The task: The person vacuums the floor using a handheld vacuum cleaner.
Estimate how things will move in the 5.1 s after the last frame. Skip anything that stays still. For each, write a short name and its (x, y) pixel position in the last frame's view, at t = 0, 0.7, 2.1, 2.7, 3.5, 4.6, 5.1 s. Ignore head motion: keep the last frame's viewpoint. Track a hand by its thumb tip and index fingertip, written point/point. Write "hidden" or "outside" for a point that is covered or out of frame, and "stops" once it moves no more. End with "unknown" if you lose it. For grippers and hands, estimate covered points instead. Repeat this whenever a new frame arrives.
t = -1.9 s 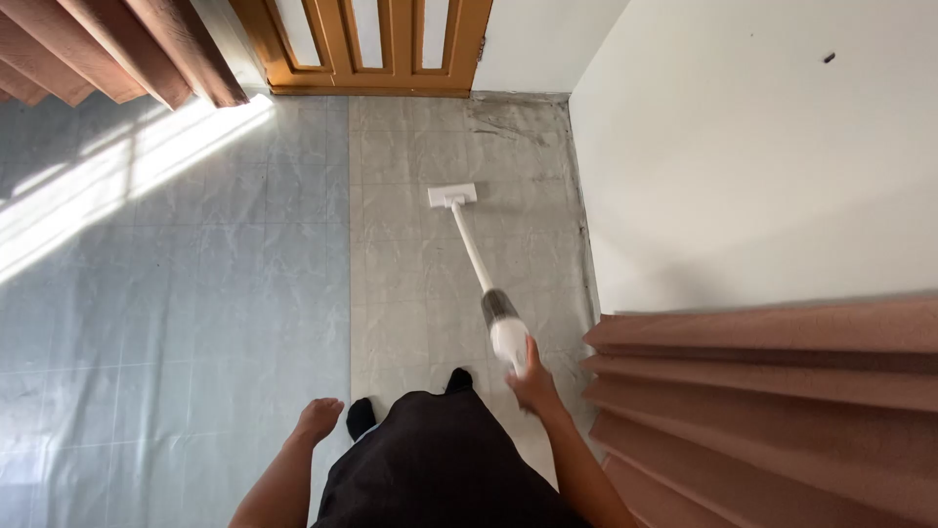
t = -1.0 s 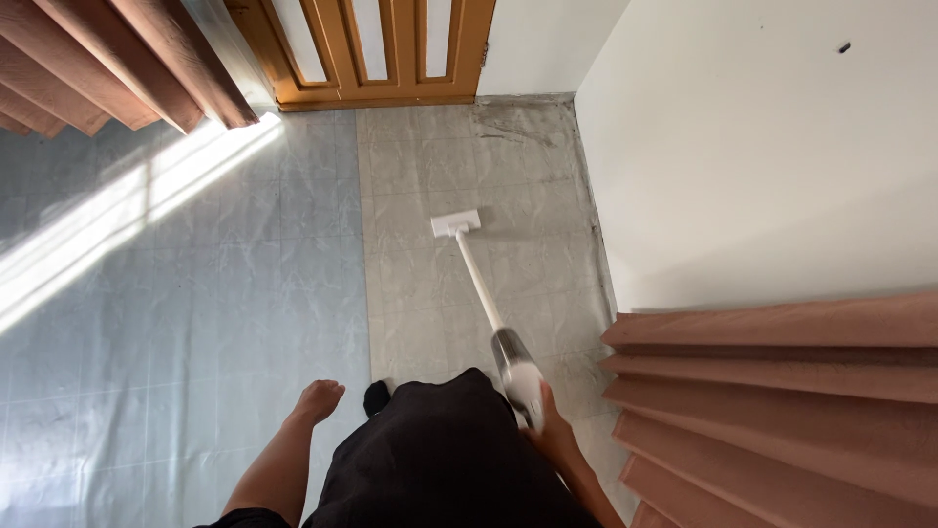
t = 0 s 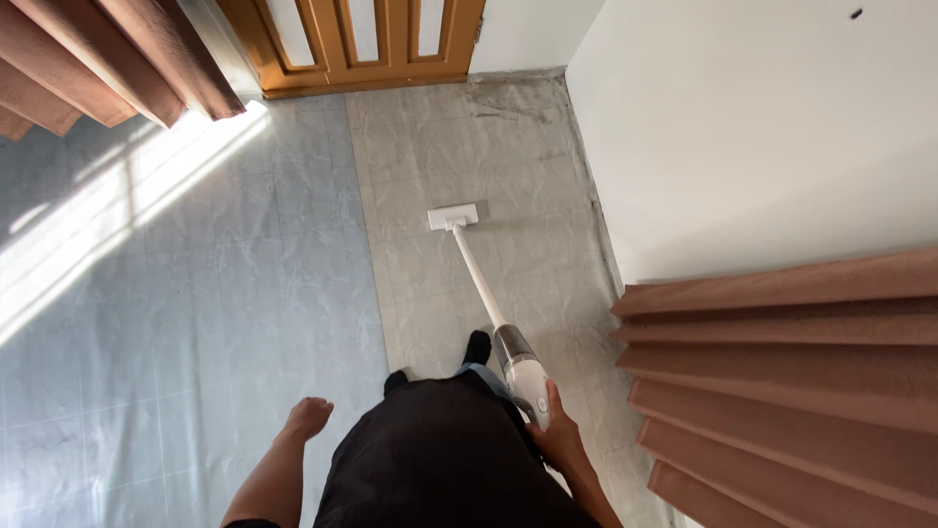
white handheld stick vacuum cleaner: (498, 323) (476, 271) (482, 292) (507, 311) (484, 294) (479, 285) (494, 236)
left hand: (337, 394)/(334, 405) (354, 380)/(348, 390) (339, 383)/(334, 394) (344, 379)/(339, 386) (345, 389)/(343, 399) (341, 388)/(338, 402) (336, 390)/(336, 401)
right hand: (529, 426)/(553, 377) (503, 352)/(520, 311) (507, 378)/(530, 336) (533, 406)/(555, 361) (502, 382)/(526, 341) (500, 365)/(522, 323) (512, 309)/(534, 273)

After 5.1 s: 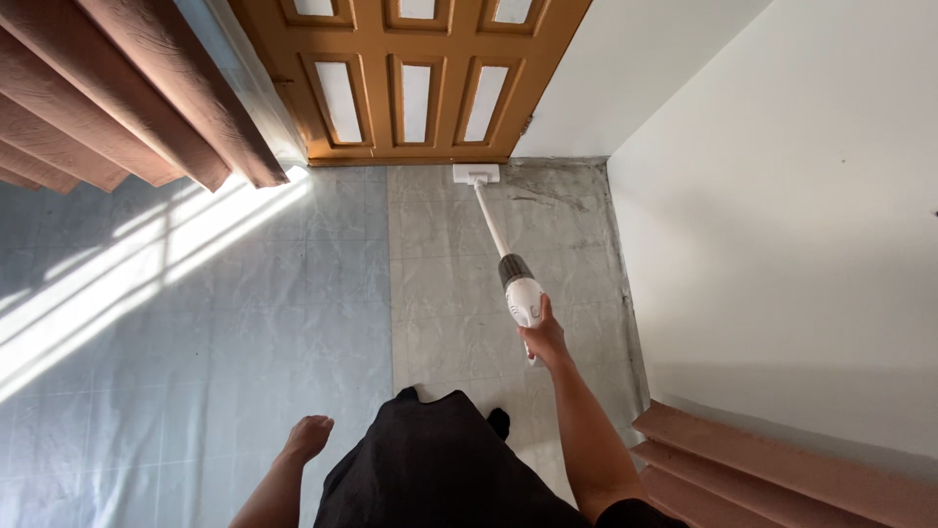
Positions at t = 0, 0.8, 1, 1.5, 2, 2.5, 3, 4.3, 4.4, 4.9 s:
white handheld stick vacuum cleaner: (506, 254) (484, 267) (494, 305) (497, 276) (507, 265) (512, 323) (518, 310) (490, 314) (489, 330) (493, 330)
left hand: (336, 410)/(336, 419) (318, 404)/(317, 405) (322, 409)/(320, 411) (332, 402)/(332, 404) (339, 391)/(339, 391) (337, 411)/(335, 423) (340, 399)/(339, 412) (352, 403)/(348, 409) (357, 401)/(354, 406) (330, 419)/(326, 430)
right hand: (521, 333)/(547, 294) (513, 347)/(534, 309) (523, 387)/(546, 346) (525, 361)/(547, 323) (526, 345)/(552, 308) (522, 408)/(554, 370) (535, 399)/(565, 360) (512, 412)/(539, 368) (511, 427)/(538, 378) (515, 426)/(539, 379)

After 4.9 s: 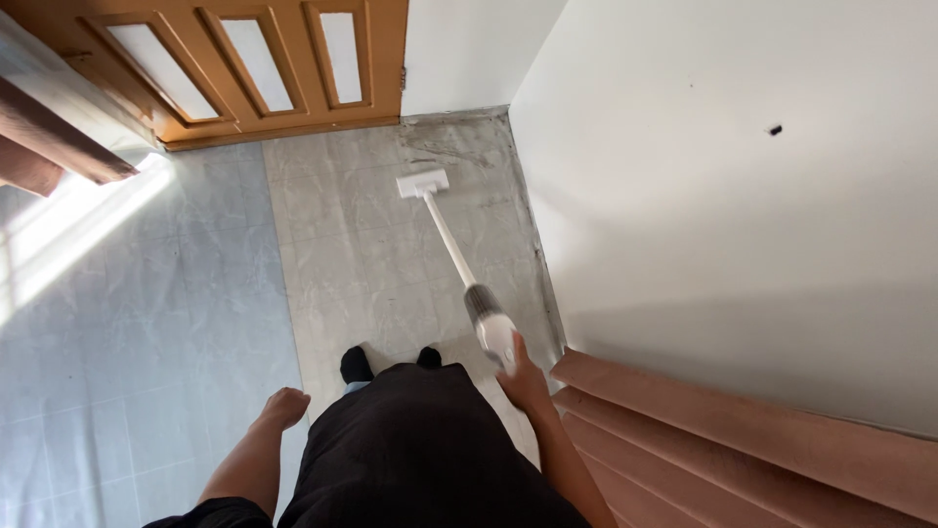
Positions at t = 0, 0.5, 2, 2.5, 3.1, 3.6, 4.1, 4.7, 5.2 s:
white handheld stick vacuum cleaner: (471, 285) (491, 331) (498, 304) (486, 291) (489, 365) (478, 318) (479, 318) (500, 346) (481, 270)
left hand: (313, 388)/(309, 400) (343, 365)/(343, 367) (330, 405)/(329, 410) (332, 391)/(329, 396) (333, 404)/(329, 409) (342, 399)/(335, 395) (341, 395)/(336, 401) (333, 403)/(330, 410) (331, 403)/(331, 408)
right hand: (498, 373)/(518, 327) (521, 437)/(544, 385) (518, 399)/(545, 353) (506, 392)/(534, 349) (518, 476)/(545, 424) (507, 412)/(528, 367) (514, 413)/(531, 367) (524, 439)/(548, 396) (504, 351)/(526, 310)

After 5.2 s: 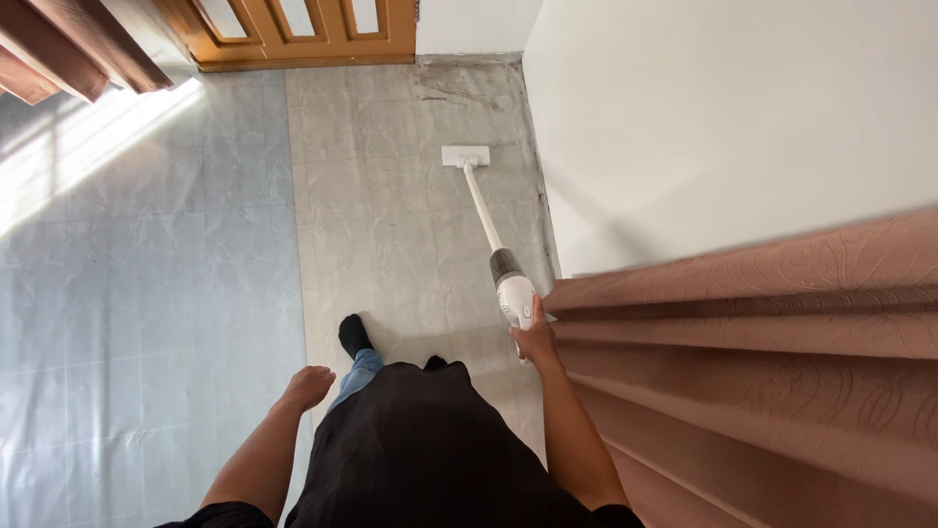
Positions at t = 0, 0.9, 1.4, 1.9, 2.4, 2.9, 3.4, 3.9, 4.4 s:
white handheld stick vacuum cleaner: (497, 248) (486, 300) (490, 320) (512, 395) (515, 336) (520, 356) (527, 352) (538, 293) (534, 395)
left hand: (336, 368)/(336, 373) (342, 364)/(342, 368) (339, 378)/(332, 388) (312, 445)/(301, 454) (343, 412)/(340, 413) (359, 420)/(354, 425) (364, 405)/(362, 407) (365, 414)/(360, 413) (356, 416)/(354, 424)
right hand: (514, 332)/(540, 292) (510, 408)/(531, 360) (518, 420)/(539, 371) (531, 527)/(560, 476) (533, 433)/(557, 388) (542, 466)/(565, 420) (551, 461)/(574, 415) (549, 377)/(578, 334) (530, 462)/(558, 413)

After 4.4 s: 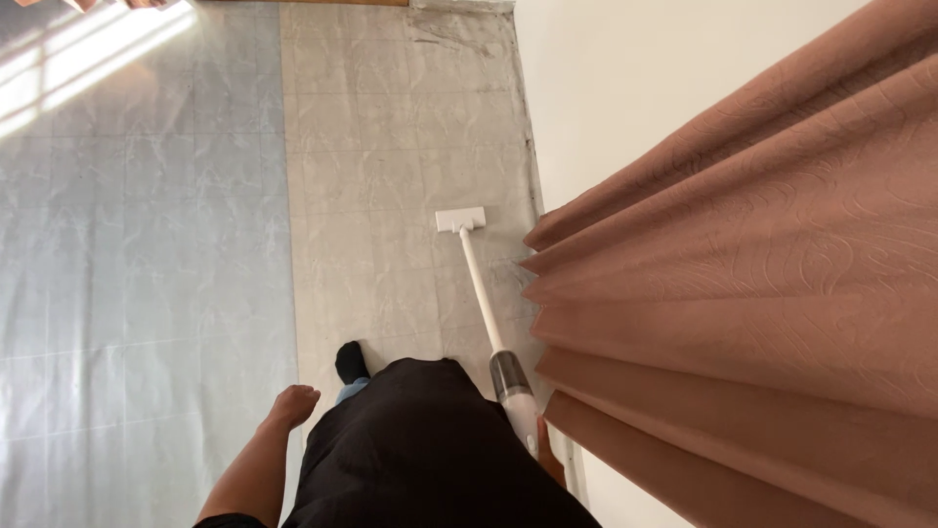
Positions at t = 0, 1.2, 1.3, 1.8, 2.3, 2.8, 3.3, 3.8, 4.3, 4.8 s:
white handheld stick vacuum cleaner: (498, 348) (460, 320) (461, 328) (488, 350) (477, 342) (456, 317) (483, 365) (474, 305) (490, 346) (448, 343)
left hand: (322, 383)/(321, 392) (319, 401)/(316, 400) (313, 422)/(312, 423) (312, 424)/(309, 432) (320, 432)/(318, 437) (326, 432)/(324, 440) (326, 443)/(326, 446) (321, 431)/(319, 426) (303, 461)/(301, 466) (321, 427)/(321, 429)
right hand: (498, 410)/(522, 362) (483, 423)/(506, 373) (485, 429)/(507, 378) (516, 455)/(540, 403) (507, 442)/(526, 392) (480, 406)/(502, 357) (506, 473)/(530, 424) (490, 392)/(518, 351) (505, 444)/(537, 402) (469, 443)/(500, 391)

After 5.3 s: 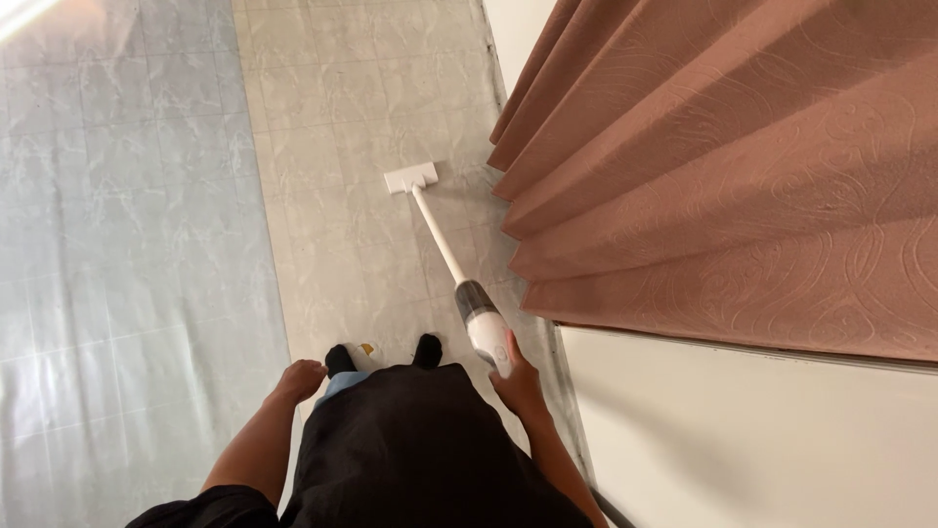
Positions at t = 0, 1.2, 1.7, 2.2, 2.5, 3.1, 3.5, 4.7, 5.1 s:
white handheld stick vacuum cleaner: (460, 280) (499, 376) (494, 319) (508, 373) (487, 358) (499, 410) (465, 367) (528, 456) (528, 416)
left hand: (327, 367)/(326, 368) (337, 394)/(334, 391) (333, 404)/(329, 409) (329, 401)/(327, 407) (338, 371)/(339, 373) (321, 402)/(314, 412) (337, 388)/(336, 394) (375, 381)/(370, 375) (354, 405)/(347, 408)
right hand: (492, 373)/(514, 326) (526, 488)/(554, 447) (514, 414)/(535, 368) (544, 493)/(569, 435) (523, 470)/(544, 419) outside/(565, 478) (498, 484)/(519, 430) outside outside/(561, 499)

